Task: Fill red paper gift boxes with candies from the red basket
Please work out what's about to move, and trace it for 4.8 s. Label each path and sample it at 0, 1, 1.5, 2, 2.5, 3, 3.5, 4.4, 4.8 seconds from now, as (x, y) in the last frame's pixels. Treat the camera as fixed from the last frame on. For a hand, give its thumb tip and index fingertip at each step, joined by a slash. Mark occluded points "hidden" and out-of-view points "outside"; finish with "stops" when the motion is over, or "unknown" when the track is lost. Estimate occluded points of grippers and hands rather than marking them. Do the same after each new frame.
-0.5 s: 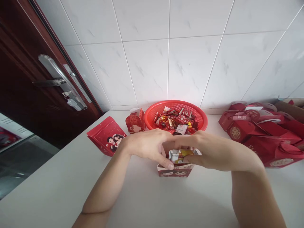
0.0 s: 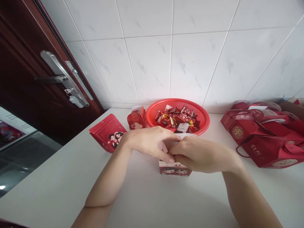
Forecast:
red and cream cartoon couple gift box: (175, 166) (174, 164) (173, 165) (176, 159) (176, 154) (174, 153) (189, 159) (191, 169) (192, 169)
left hand: (174, 163)/(182, 151) (167, 161)/(176, 143) (168, 160)/(177, 142) (167, 154)/(182, 138) (170, 147)/(180, 122) (176, 131)/(184, 121) (185, 140)/(190, 125) (188, 139)/(193, 130) (187, 146)/(195, 129)

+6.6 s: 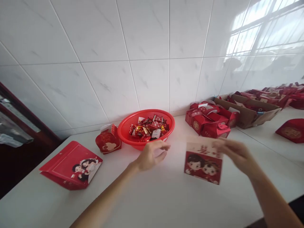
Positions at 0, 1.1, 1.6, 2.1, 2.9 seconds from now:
red bride and groom gift box: (73, 166) (73, 166) (73, 166) (76, 168) (153, 161)
left hand: (168, 155)/(172, 151) (181, 215)/(187, 213) (112, 156)/(119, 153) (66, 161)/(67, 156) (148, 152)/(146, 144)

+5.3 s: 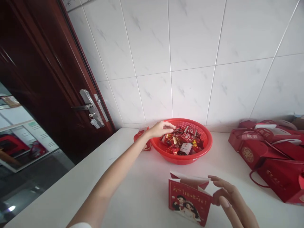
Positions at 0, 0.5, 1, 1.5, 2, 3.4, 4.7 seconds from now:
bunch of red candy packets: hidden hidden hidden hidden hidden (227, 175) (215, 178)
left hand: (174, 131)/(176, 130) (191, 144)/(190, 142) (177, 142)/(177, 140) (189, 138)/(187, 138) (182, 140)/(187, 130) (224, 180)/(236, 181) (201, 141)/(196, 136)

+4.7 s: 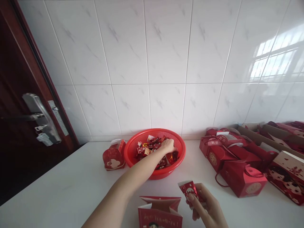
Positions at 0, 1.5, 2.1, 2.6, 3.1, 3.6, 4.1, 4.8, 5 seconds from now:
bunch of red candy packets: (189, 191) (197, 185) (199, 189) (196, 191) (195, 190) (194, 178) (180, 151) (175, 141) (175, 142)
left hand: (178, 152)/(174, 147) (191, 176)/(196, 163) (155, 154)/(156, 150) (153, 148)/(153, 145) (147, 146)/(150, 146) (155, 138)/(157, 137) (166, 148)/(170, 148) (153, 159)/(156, 155) (150, 168)/(150, 165)
right hand: (189, 190)/(187, 197) (197, 185)/(193, 180) (199, 187)/(192, 186) (194, 186)/(189, 187) (194, 189)/(190, 184) (191, 182)/(189, 174) (175, 156)/(178, 147) (168, 142)/(172, 139) (169, 142)/(172, 140)

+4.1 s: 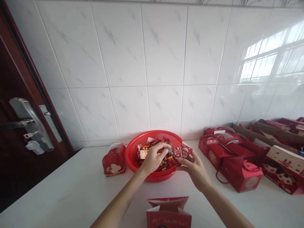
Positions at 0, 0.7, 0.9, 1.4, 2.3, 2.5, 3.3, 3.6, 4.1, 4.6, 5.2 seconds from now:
bunch of red candy packets: (182, 151) (177, 142) (177, 142) (178, 143) (178, 143) (178, 144) (178, 143) (178, 144) (178, 144) (178, 144) (174, 148)
small orange-red wrapped candy: hidden hidden hidden hidden hidden hidden hidden hidden (154, 152) (154, 149) (154, 145)
long cream wrapped candy bar: (144, 154) (155, 152) (152, 152) (154, 150) hidden hidden hidden hidden hidden hidden hidden
left hand: (168, 149)/(172, 149) (155, 161)/(158, 157) (152, 170)/(152, 167) (154, 170)/(159, 160) (151, 147)/(154, 141) (152, 150)/(154, 141) (155, 161)/(158, 157) (152, 160)/(157, 156) (150, 156)/(156, 151) (153, 150)/(156, 143) (155, 140)/(153, 140)
right hand: (179, 156)/(180, 147) (171, 143)/(174, 140) (172, 143)/(174, 141) (172, 143)/(174, 141) (173, 144)/(175, 141) (172, 143)/(174, 141) (172, 144)/(174, 142) (172, 144)/(174, 142) (172, 144)/(174, 142) (172, 144)/(174, 141) (169, 151)/(168, 147)

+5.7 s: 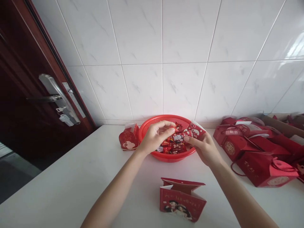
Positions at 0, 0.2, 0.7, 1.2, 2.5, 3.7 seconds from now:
red bride and groom gift box: (181, 201) (181, 201) (181, 201) (180, 190) (185, 195) (179, 180)
bunch of red candy packets: (191, 133) (196, 135) (217, 147) (223, 178) hidden (214, 156)
small orange-red wrapped candy: (173, 129) (173, 132) (179, 183) (180, 176) (182, 189) hidden
left hand: (175, 129)/(176, 128) (175, 135)/(178, 132) (177, 178)/(184, 183) (180, 168)/(171, 174) (180, 181)/(175, 188) (172, 174)/(189, 163)
right hand: (183, 136)/(183, 131) (186, 141)/(185, 133) (206, 164)/(199, 146) (215, 192)/(198, 178) unknown

